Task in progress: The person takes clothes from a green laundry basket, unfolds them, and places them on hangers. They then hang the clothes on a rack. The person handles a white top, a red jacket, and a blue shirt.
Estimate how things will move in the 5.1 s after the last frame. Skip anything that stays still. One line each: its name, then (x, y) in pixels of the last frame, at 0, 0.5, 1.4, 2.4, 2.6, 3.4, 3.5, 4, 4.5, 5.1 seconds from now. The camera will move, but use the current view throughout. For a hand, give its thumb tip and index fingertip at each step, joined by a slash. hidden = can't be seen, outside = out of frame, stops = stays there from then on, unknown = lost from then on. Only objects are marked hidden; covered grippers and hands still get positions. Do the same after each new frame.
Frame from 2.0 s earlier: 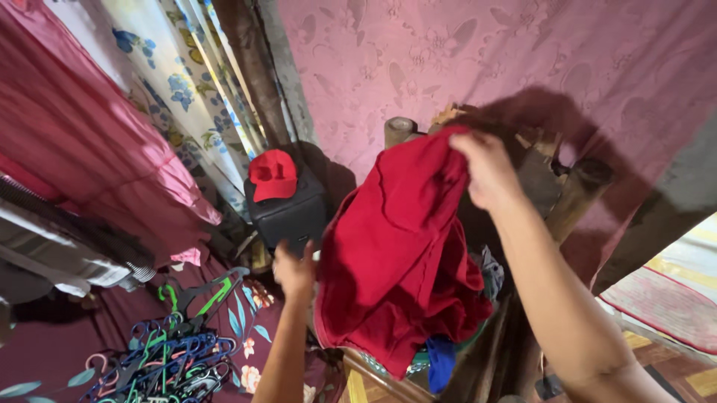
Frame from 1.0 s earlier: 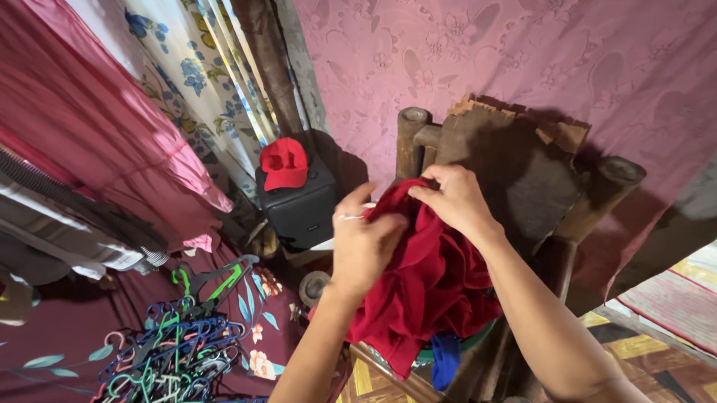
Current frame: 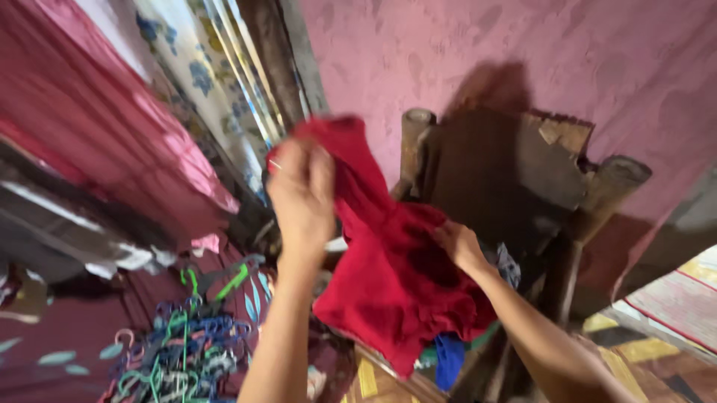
red jacket: (392, 263) (415, 284) (410, 289) (404, 292) (410, 287) (411, 281) (412, 283) (422, 299) (404, 281) (402, 283)
left hand: (323, 154)/(324, 156) (406, 256)/(399, 249) (384, 253)/(384, 249) (384, 228)/(382, 224) (388, 246)/(387, 227) (363, 241)/(367, 230) (365, 241)/(370, 225) (419, 249)/(436, 236) (362, 245)/(369, 236) (365, 244)/(366, 241)
right hand: (436, 226)/(439, 229) (421, 220)/(418, 221) (412, 216)/(406, 217) (399, 237)/(395, 214) (409, 225)/(404, 218) (431, 206)/(422, 199) (431, 222)/(422, 209) (390, 253)/(385, 241) (393, 241)/(385, 230) (397, 235)/(387, 225)

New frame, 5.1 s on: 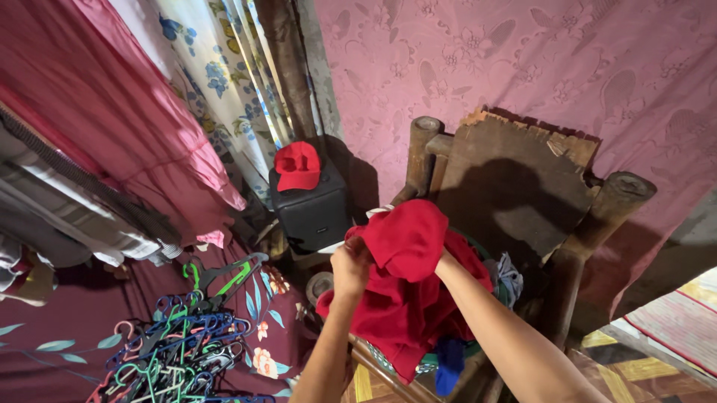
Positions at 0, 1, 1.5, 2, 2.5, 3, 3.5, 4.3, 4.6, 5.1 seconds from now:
red jacket: (406, 289) (410, 297) (409, 297) (398, 292) (410, 293) (401, 293) (407, 292) (404, 296) (402, 292) (382, 263)
left hand: (370, 248)/(371, 245) (405, 232)/(393, 208) (359, 215)/(363, 210) (341, 237)/(340, 231) (330, 282)/(322, 286) (358, 236)/(358, 239) (365, 238)/(360, 226) (372, 262)/(375, 240) (367, 248)/(385, 233) (300, 173)/(290, 136)
right hand: (402, 241)/(392, 231) (401, 206)/(403, 203) (404, 242)/(406, 224) (404, 221)/(400, 217) (371, 278)/(367, 274) (387, 248)/(390, 246) (412, 232)/(413, 227) (402, 222)/(399, 213) (390, 214)/(384, 201) (402, 296)/(414, 273)

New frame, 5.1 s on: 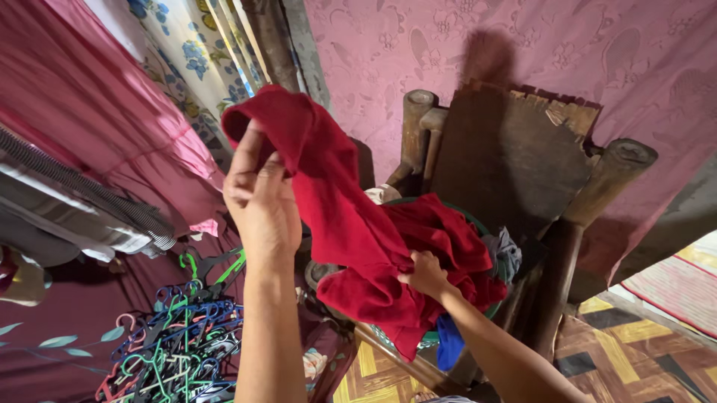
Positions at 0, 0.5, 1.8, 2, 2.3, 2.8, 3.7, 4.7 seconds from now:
red jacket: (375, 246) (400, 273) (417, 236) (422, 259) (444, 216) (423, 236) (402, 254) (408, 267)
left hand: (277, 160)/(261, 121) (369, 244)/(370, 243) (382, 179)/(375, 179) (384, 149)/(400, 143) (433, 8)/(447, 4) (340, 207)/(333, 206) (361, 151)/(369, 163) (404, 232)/(404, 230)
right hand: (398, 276)/(409, 252) (385, 254)/(384, 251) (438, 84)/(434, 52) (442, 165)/(445, 136) (459, 186)/(458, 176) (527, 89)/(518, 92) (419, 221)/(433, 173) (422, 178)/(416, 176)

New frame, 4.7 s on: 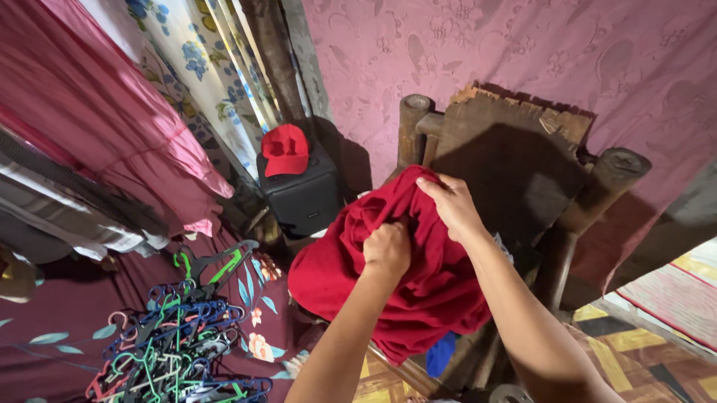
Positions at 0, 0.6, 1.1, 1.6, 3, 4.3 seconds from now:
red jacket: (403, 269) (396, 269) (394, 274) (404, 267) (390, 262) (395, 273)
left hand: (400, 234)/(401, 233) (407, 159)/(403, 166) (397, 181)/(373, 197) (384, 203)/(405, 195) (387, 110)/(386, 101) (365, 239)/(357, 229)
right hand: (419, 181)/(413, 178) (439, 196)/(432, 196) (419, 209)/(416, 184) (436, 178)/(437, 181) (461, 149)/(451, 149) (429, 224)/(438, 187)

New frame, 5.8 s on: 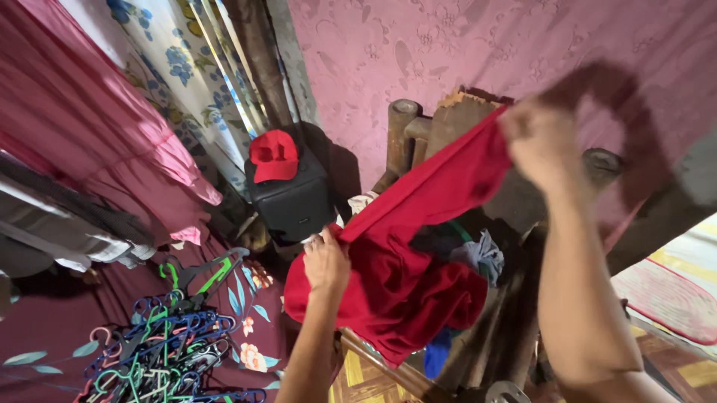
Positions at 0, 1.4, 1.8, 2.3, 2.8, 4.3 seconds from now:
left hand: (347, 238)/(329, 225) (375, 194)/(369, 196) (388, 199)/(384, 194) (371, 228)/(371, 191) (343, 245)/(326, 208) (371, 203)/(370, 199)
right hand: (516, 128)/(505, 124) (389, 210)/(383, 208) (409, 231)/(407, 228) (415, 212)/(410, 200) (497, 158)/(496, 158) (428, 187)/(427, 187)

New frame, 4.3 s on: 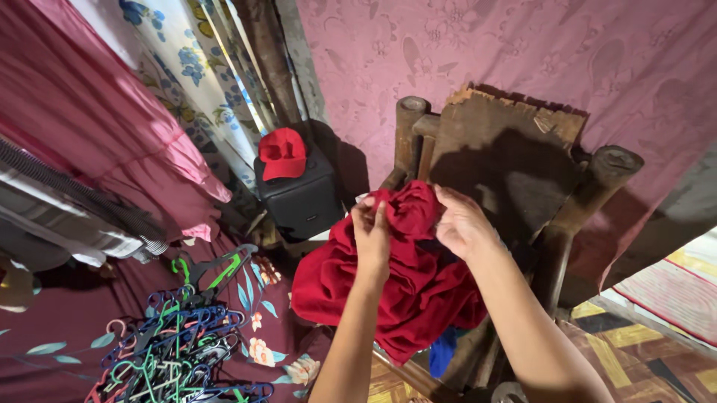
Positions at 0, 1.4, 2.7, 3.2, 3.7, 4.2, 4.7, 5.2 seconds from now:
red jacket: (401, 278) (403, 278) (271, 301) outside outside outside outside outside
left hand: (379, 202)/(378, 198) (370, 268)/(372, 253) (102, 335)/(98, 309) unknown
right hand: (438, 187)/(436, 186) (416, 209)/(414, 209) (298, 246)/(278, 202) outside outside outside outside unknown

